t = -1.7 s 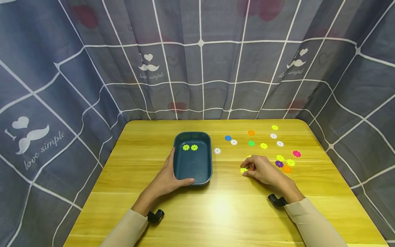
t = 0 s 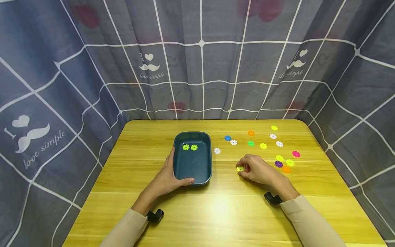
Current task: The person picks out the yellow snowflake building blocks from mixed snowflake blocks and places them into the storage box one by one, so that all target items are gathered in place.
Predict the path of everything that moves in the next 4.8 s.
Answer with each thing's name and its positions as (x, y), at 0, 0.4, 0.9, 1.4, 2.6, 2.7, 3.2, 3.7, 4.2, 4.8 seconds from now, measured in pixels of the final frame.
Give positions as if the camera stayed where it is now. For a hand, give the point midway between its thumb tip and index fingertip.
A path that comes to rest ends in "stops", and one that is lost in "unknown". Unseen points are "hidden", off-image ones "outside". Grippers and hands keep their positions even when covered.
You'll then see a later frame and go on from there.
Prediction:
yellow snowflake block: (240, 169) (238, 168) (235, 167) (233, 166) (226, 161) (226, 160) (223, 158) (220, 155) (216, 152) (212, 148)
right hand: (237, 172) (235, 172) (232, 170) (231, 169) (224, 163) (223, 163) (221, 160) (217, 157) (213, 154) (208, 150)

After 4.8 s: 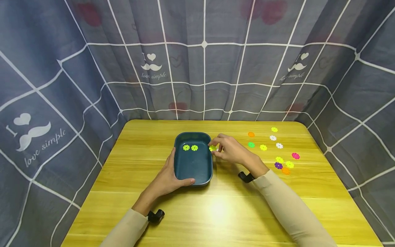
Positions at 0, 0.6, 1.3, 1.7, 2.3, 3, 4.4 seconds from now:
yellow snowflake block: (213, 148) (208, 144) (203, 141) (203, 140) (203, 146) stops
right hand: (209, 150) (205, 146) (200, 143) (199, 141) (199, 141) (200, 142) (216, 150)

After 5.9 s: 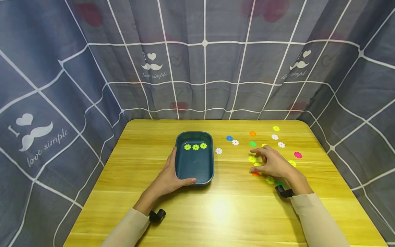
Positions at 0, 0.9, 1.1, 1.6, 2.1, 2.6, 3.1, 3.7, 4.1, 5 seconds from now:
yellow snowflake block: (258, 165) (258, 165) (258, 165) (259, 164) (259, 164) (258, 162) (255, 161) (245, 158) (239, 156) (221, 151)
right hand: (250, 163) (258, 167) (258, 167) (257, 168) (257, 167) (257, 166) (253, 165) (244, 162) (237, 159) (220, 153)

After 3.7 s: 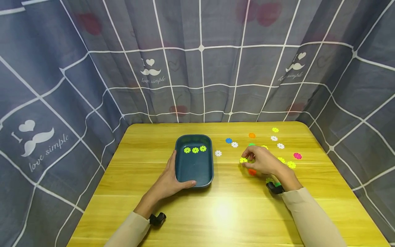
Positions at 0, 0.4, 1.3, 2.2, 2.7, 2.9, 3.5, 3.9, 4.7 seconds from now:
yellow snowflake block: (244, 160) (238, 158) (220, 153) (210, 151) (206, 150) (205, 150) (203, 159) stops
right hand: (242, 164) (236, 161) (219, 155) (208, 153) (204, 153) (202, 153) (201, 151) (202, 152) (211, 151)

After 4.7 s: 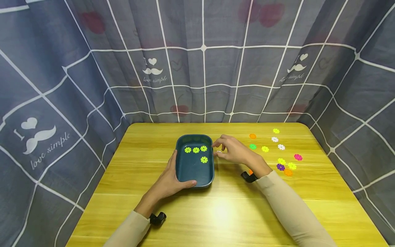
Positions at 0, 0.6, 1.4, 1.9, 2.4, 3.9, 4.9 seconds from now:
right hand: (212, 151) (222, 153) (239, 151) (248, 150) (249, 156) (249, 163) (246, 162)

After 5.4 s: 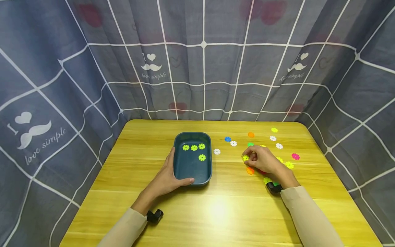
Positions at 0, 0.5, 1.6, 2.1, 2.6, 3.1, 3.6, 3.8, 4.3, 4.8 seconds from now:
yellow snowflake block: (246, 158) (244, 158) (237, 157) (234, 157) (231, 156) (226, 155) (221, 154) (219, 153) (212, 153) (207, 151)
right hand: (244, 161) (242, 160) (235, 160) (232, 160) (229, 159) (225, 158) (218, 156) (216, 156) (209, 155) (203, 154)

